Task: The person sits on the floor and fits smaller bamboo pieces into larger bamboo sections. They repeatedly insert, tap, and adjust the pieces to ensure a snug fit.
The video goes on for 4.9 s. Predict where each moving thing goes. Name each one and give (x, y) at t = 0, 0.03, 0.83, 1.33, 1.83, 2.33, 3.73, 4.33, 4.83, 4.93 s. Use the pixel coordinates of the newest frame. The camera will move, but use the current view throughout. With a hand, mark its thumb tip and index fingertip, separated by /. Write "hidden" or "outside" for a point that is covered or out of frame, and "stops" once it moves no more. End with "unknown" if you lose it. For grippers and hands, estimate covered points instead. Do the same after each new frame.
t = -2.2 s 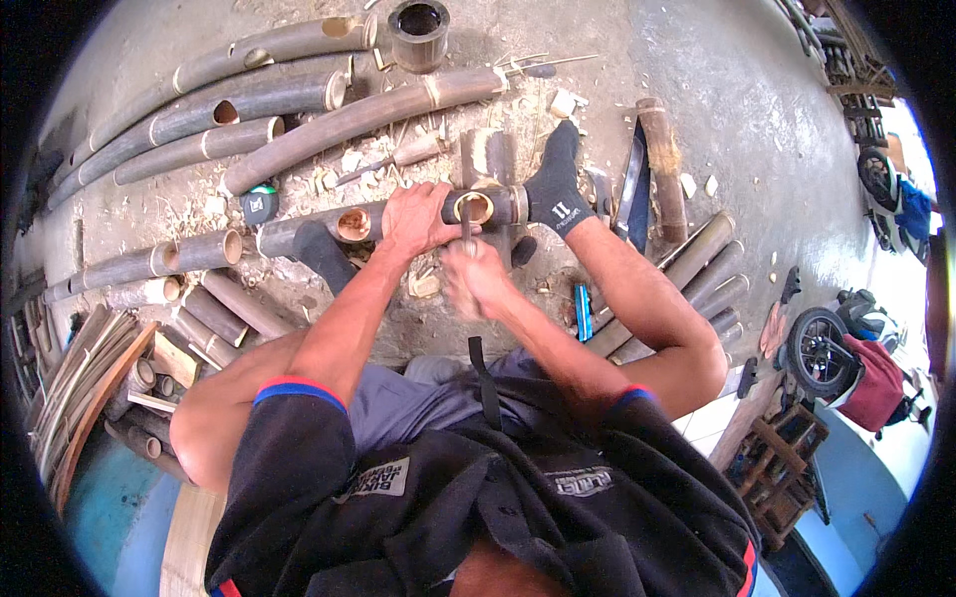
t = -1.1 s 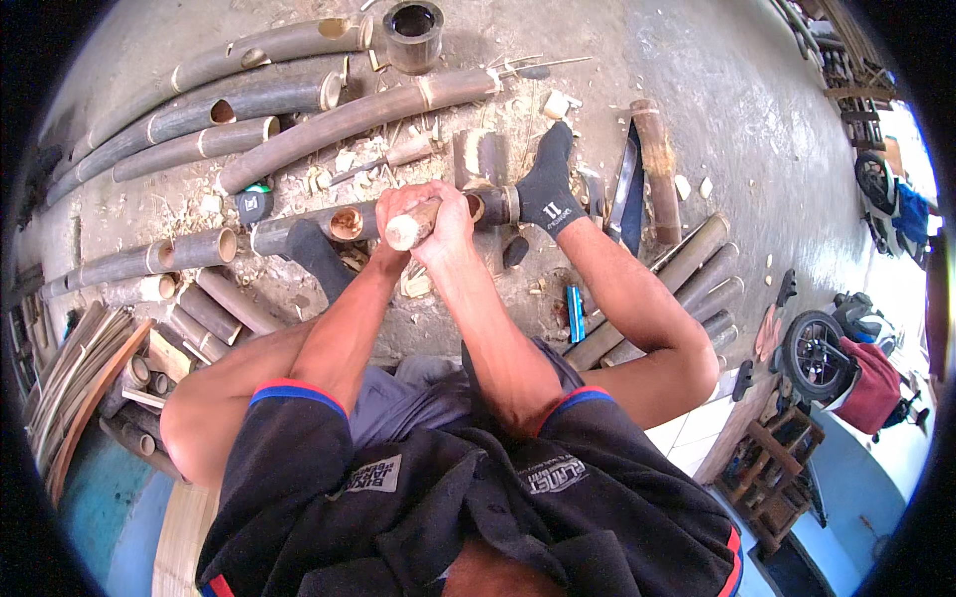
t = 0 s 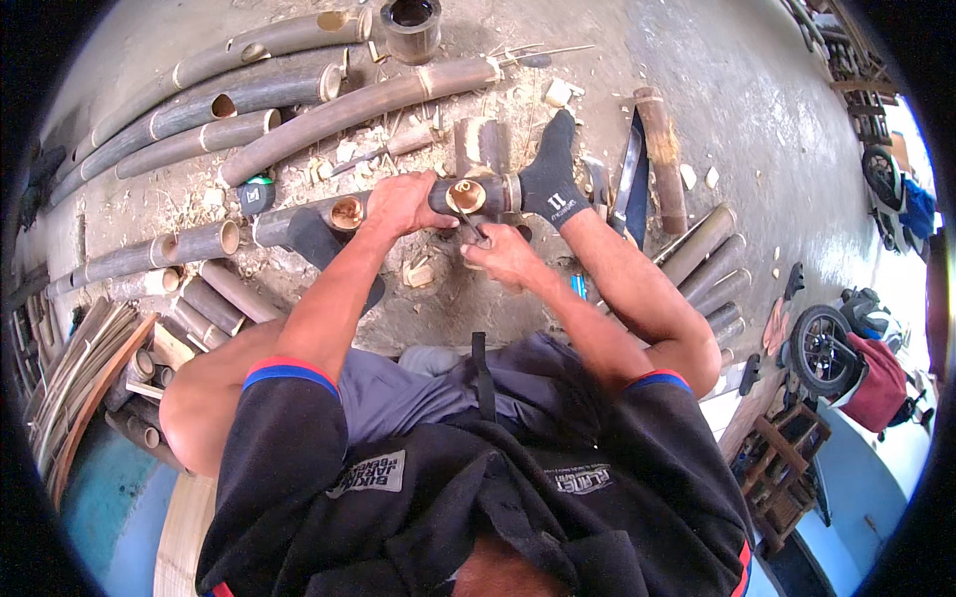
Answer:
curved carving knife with brown wooden handle: (478, 236) (475, 239) (464, 291) (474, 282) stops
long knife with pale wooden handle: (597, 185) (597, 185) (597, 185) (597, 185) (603, 178) (624, 173) (453, 100) (498, 110) (499, 108) (491, 111)
left hand: (455, 227)/(428, 190) (454, 226)/(428, 190) (441, 188)/(433, 163) (435, 176)/(424, 163) (435, 178)/(418, 166) (443, 171)/(425, 151) (459, 104)/(493, 141) (489, 114)/(483, 141) (478, 119)/(478, 137) (478, 109)/(476, 137)
right hand: (470, 247)/(480, 245) (462, 246)/(471, 248) (454, 297)/(476, 284) (602, 186)/(611, 187) (594, 188)/(606, 194) (621, 159)/(634, 158) (446, 85)/(453, 93) (487, 80)/(491, 85) (472, 95)/(471, 96) (477, 81)/(478, 83)

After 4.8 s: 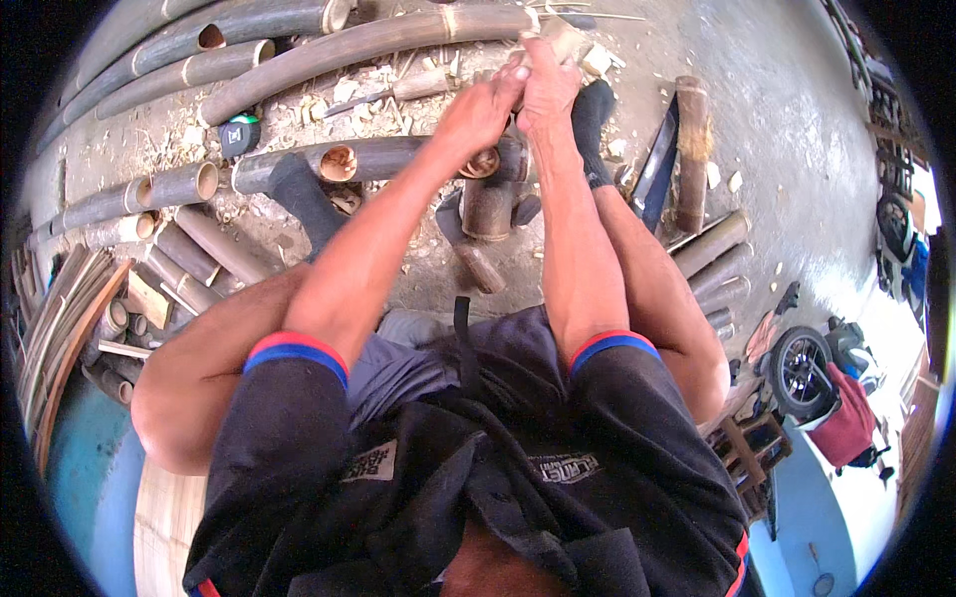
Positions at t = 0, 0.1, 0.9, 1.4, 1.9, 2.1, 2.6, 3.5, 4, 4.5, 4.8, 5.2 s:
long knife with pale wooden handle: (535, 75) (522, 77) (537, 83) (490, 83) (518, 73) (521, 73) (377, 165) (565, 104) (551, 104) (380, 137) (479, 79) (568, 121)
left hand: (503, 80)/(497, 97) (505, 67)/(494, 96) (520, 84)/(515, 133) (492, 76)/(477, 99) (488, 74)/(488, 97) (489, 69)/(483, 115) (417, 158)/(428, 141) (559, 120)/(526, 155) (546, 97)/(502, 141) (394, 151)/(432, 138) (470, 74)/(500, 118) (563, 118)/(513, 159)
right hand: (499, 50)/(497, 51) (508, 36)/(508, 38) (521, 53)/(525, 61) (478, 38)/(479, 44) (484, 46)/(485, 50) (501, 36)/(507, 38) (351, 171)/(360, 145) (561, 74)/(562, 80) (557, 66)/(555, 71) (343, 145)/(353, 130) (448, 47)/(463, 51) (582, 92)/(576, 103)

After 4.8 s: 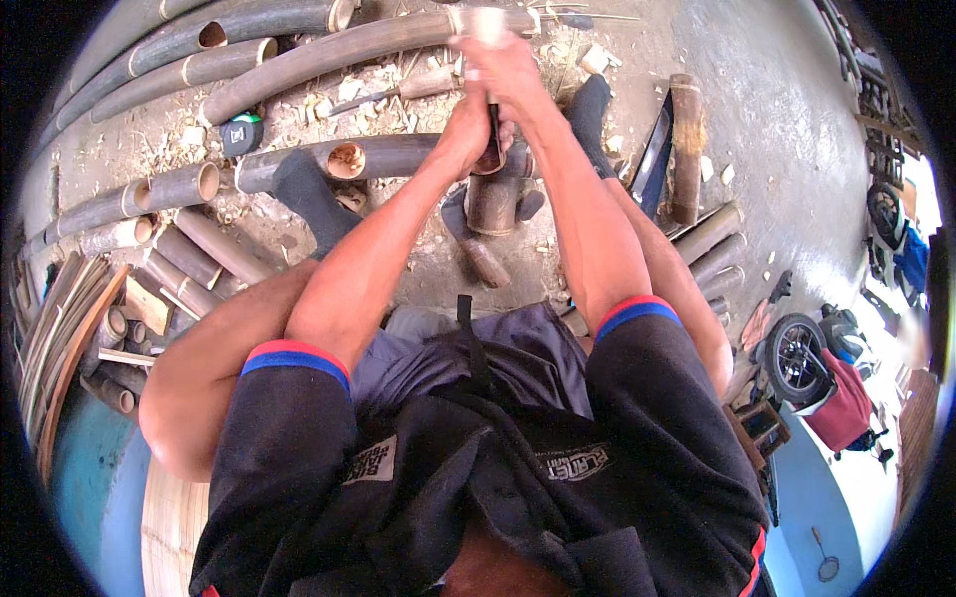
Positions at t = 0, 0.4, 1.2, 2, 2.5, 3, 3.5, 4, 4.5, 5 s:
curved carving knife with brown wooden handle: (476, 251) (476, 251) (476, 251) (525, 230) (489, 217) (501, 215) (535, 191) (500, 205) (440, 196) (426, 200)
long knife with pale wooden handle: (490, 78) (575, 119) (494, 51) (381, 112) stops
left hand: (481, 73)/(509, 116) (570, 117)/(519, 155) (506, 82)/(468, 79) (470, 175)/(464, 124) (482, 174)/(463, 123) (497, 173)/(458, 130) (504, 159)/(460, 137) (475, 173)/(459, 131) (457, 158)/(459, 127) (457, 159)/(461, 127)
right hand: (461, 45)/(473, 50) (588, 92)/(582, 102) (531, 158)/(552, 151) (500, 242)/(503, 226) (470, 213)/(477, 208) (487, 208)/(486, 207) (518, 189)/(520, 198) (490, 221)/(499, 200) (427, 184)/(430, 179) (441, 161)/(439, 163)

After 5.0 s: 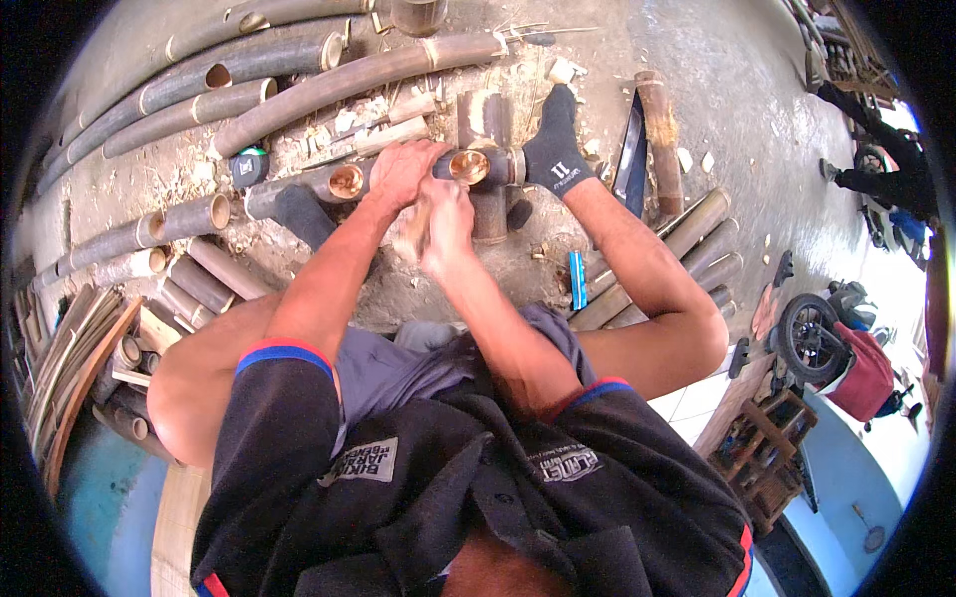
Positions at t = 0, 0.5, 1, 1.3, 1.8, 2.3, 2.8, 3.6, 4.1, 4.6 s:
curved carving knife with brown wooden handle: (421, 216) (503, 205) (517, 174) (475, 213) (413, 160) (512, 206) (457, 78) (554, 147) (460, 99) (483, 117)
left hand: (447, 179)/(447, 150) (485, 180)/(440, 155) (472, 184)/(441, 148) (453, 197)/(431, 157) (432, 174)/(434, 157) (479, 164)/(457, 121) (432, 68)/(479, 86) (548, 130)/(515, 178) (440, 98)/(457, 134) (458, 119)/(481, 143)
right hand: (430, 177)/(430, 180) (488, 215)/(493, 213) (502, 197)/(505, 188) (454, 224)/(463, 222) (439, 130)/(430, 139) (502, 221)/(513, 181) (435, 54)/(442, 53) (558, 119)/(551, 127) (424, 72)/(420, 78) (451, 107)/(464, 77)

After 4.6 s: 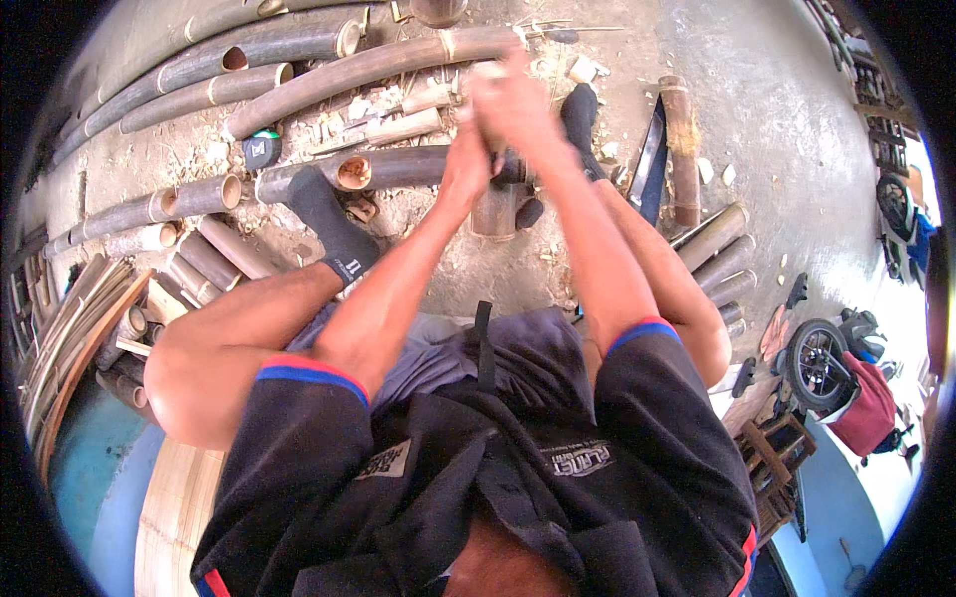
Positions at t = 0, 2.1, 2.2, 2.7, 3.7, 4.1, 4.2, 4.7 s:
curved carving knife with brown wooden handle: (493, 112) (437, 198) (476, 237) (461, 269) (470, 271) stops
chisel with round wooden handle: (409, 104) (409, 104) (409, 104) (409, 104) (399, 48) outside outside outside
short frayed bamboo mallet: (681, 148) (681, 148) (681, 148) (681, 148) (677, 140) (676, 140) (670, 136) (691, 115)
left hand: (469, 112)/(493, 137) (453, 174)/(450, 153) (461, 184)/(451, 146) (465, 186)/(450, 143) (403, 55)/(395, 47) outside outside outside
right hand: (462, 100)/(477, 69) (458, 156)/(449, 167) (459, 218)/(463, 222) (462, 281)/(475, 259) (665, 169)/(691, 168) (662, 169)/(691, 169) (661, 169)/(690, 168) (676, 140)/(699, 153)

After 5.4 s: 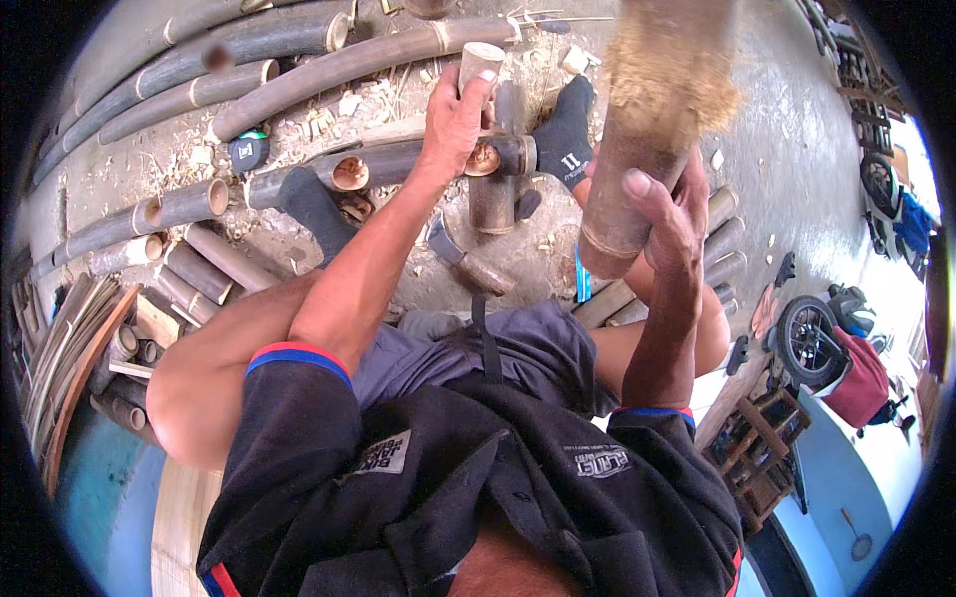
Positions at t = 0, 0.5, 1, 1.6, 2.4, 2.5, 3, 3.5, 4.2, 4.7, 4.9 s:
chisel with round wooden handle: (476, 90) (466, 97) (459, 110) (466, 107) (477, 102) (473, 104) (470, 104) (474, 128) (482, 117) (489, 110) (492, 106)
short frayed bamboo mallet: (665, 104) (590, 72) (466, 50) (465, 139) (606, 152) (597, 135) (598, 83) (505, 87) (536, 185) (545, 197) (620, 197)
left hand: (481, 70)/(482, 71) (499, 90)/(489, 91) (492, 104)/(483, 99) (500, 148)/(488, 122) (511, 96)/(496, 91) (507, 98)/(492, 94) (501, 96)/(490, 99) (508, 120)/(497, 111) (520, 174)/(509, 141) (509, 146)/(504, 125) (520, 110)/(508, 104)
right hand: (626, 172)/(635, 113) (582, 148)/(601, 98) (536, 122)/(545, 42) (526, 207)/(541, 111) (586, 220)/(612, 172) (584, 208)/(612, 156) (588, 155)/(612, 96) (546, 147)/(568, 76) (539, 249)/(586, 168) (541, 263)/(582, 196) (579, 248)/(616, 197)

